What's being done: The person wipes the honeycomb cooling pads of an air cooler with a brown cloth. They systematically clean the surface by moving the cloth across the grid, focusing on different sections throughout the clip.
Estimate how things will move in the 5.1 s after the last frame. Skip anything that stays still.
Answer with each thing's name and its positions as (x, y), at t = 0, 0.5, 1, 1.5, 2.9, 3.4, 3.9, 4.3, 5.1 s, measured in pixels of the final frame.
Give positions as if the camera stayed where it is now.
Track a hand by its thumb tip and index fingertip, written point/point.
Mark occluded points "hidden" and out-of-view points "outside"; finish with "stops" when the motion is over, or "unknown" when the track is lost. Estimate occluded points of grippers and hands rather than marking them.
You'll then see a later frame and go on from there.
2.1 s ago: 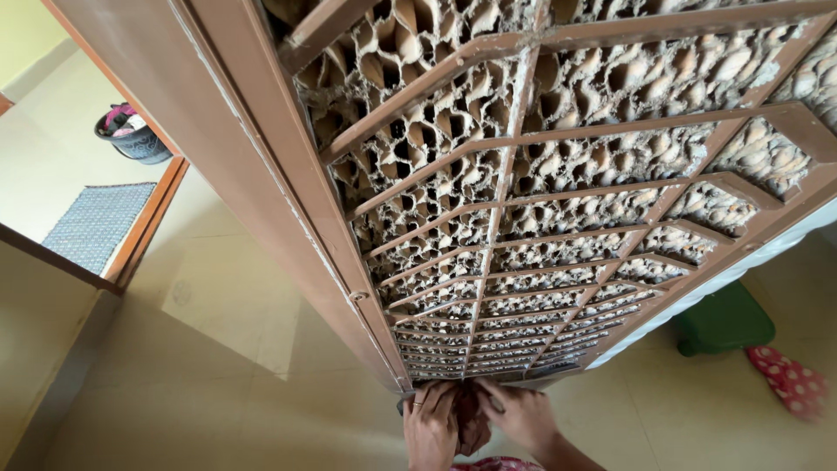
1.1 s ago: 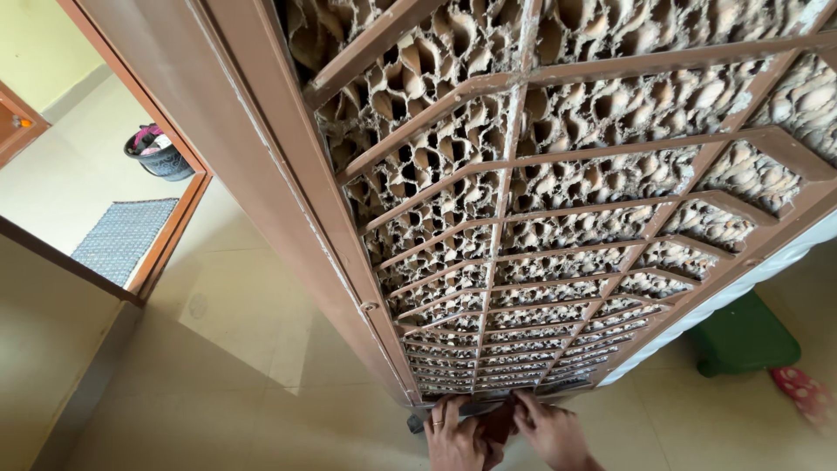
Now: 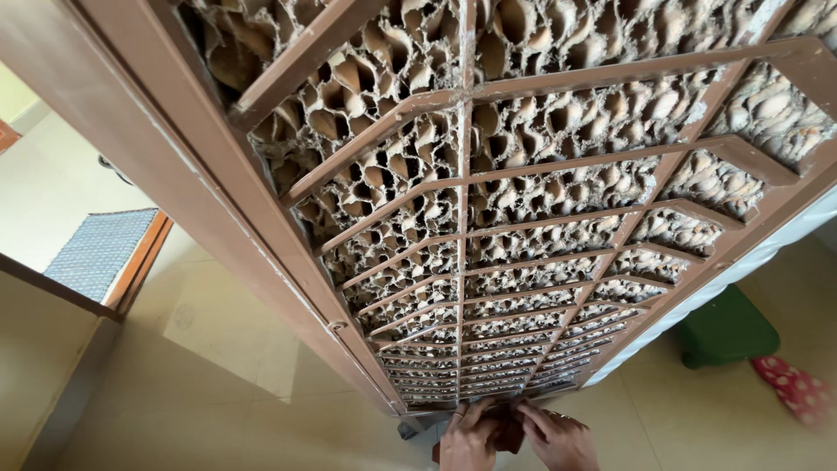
brown cloth: (506, 430) (517, 423) (526, 426) (525, 442) (539, 450) (532, 453) (519, 443) (525, 433) (528, 420)
left hand: (487, 430)/(496, 424) (501, 435)/(508, 428) (505, 430)/(505, 425) (503, 426)/(501, 423) (505, 418)/(509, 416) (505, 417)/(508, 407) (509, 412)/(508, 405) (502, 405)/(500, 399) (499, 405)/(500, 400)
right hand: (526, 417)/(523, 399) (522, 412)/(524, 390) (560, 417)/(568, 412) (547, 453)/(544, 438) (565, 412)/(567, 388) (549, 415)/(548, 392) (533, 411)/(536, 398) (548, 391)/(555, 379) (560, 390)/(565, 380)

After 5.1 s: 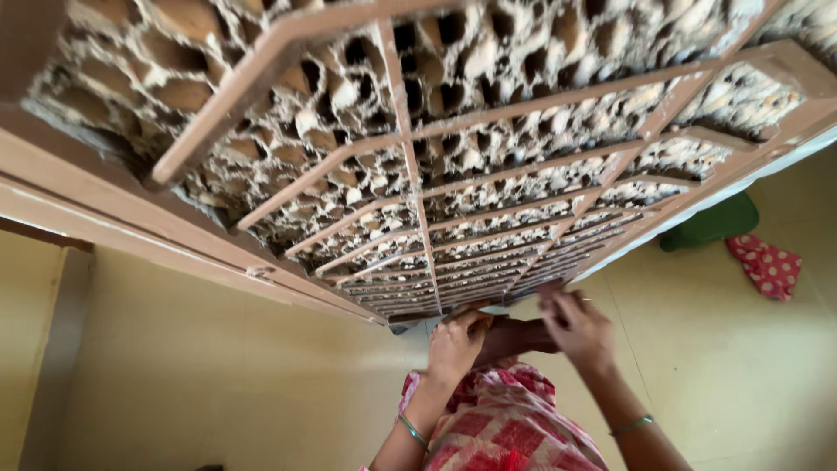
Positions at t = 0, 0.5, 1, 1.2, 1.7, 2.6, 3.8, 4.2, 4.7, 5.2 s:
brown cloth: (514, 336) (560, 335) (549, 289) (532, 293) (499, 330) (472, 332) (475, 370) (430, 391) (417, 427) (340, 396)
left hand: (484, 324)/(486, 318) (487, 326)/(490, 320) (484, 332)/(489, 323) (488, 337)/(488, 321) (479, 334)/(482, 320) (480, 331)/(483, 324) (473, 354)/(471, 340) (454, 358)/(451, 354) (396, 415)/(397, 404) (194, 394)/(204, 398)
right hand: (548, 305)/(553, 296) (604, 291)/(621, 284) (592, 230)/(644, 232) (565, 249)/(595, 243) (509, 321)/(510, 314) (502, 310)/(498, 296) (478, 340)/(474, 324) (433, 366)/(433, 347) (421, 418)/(427, 376) (421, 392)/(435, 332)

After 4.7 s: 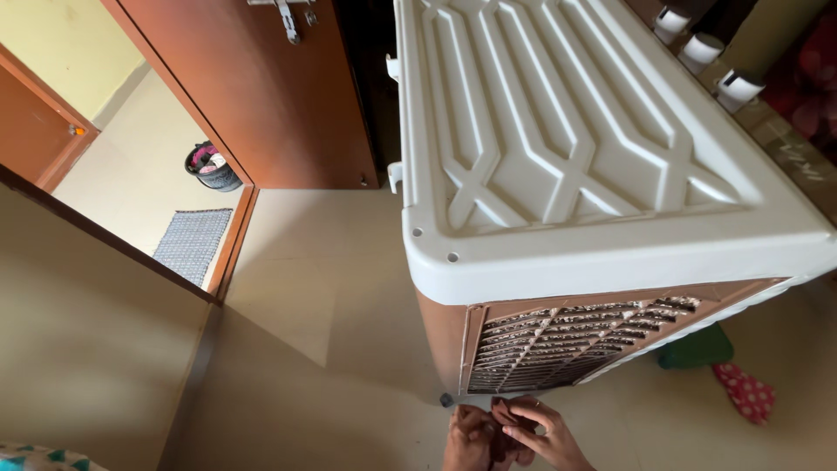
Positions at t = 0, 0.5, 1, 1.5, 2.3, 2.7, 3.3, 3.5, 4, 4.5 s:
brown cloth: (505, 434) (476, 407) (407, 388) (383, 353) (374, 317) (399, 294) (406, 273) (397, 252) (366, 190) (381, 157)
left hand: (493, 426)/(492, 420) (445, 392)/(445, 395) (384, 387)/(411, 342) (382, 333)/(381, 327) (348, 265)/(350, 258) (371, 218)/(372, 215) (386, 183)/(391, 183) (391, 168)/(396, 164) (389, 135)/(391, 127) (387, 115)/(391, 108)
right hand: (508, 429)/(508, 405) (505, 414)/(510, 379) (428, 388)/(414, 369) (391, 354)/(405, 342) (402, 376)/(420, 371) (429, 374)/(440, 380) (438, 412)/(454, 412) (429, 409)/(444, 407) (396, 245)/(377, 254) (413, 171)/(436, 175)

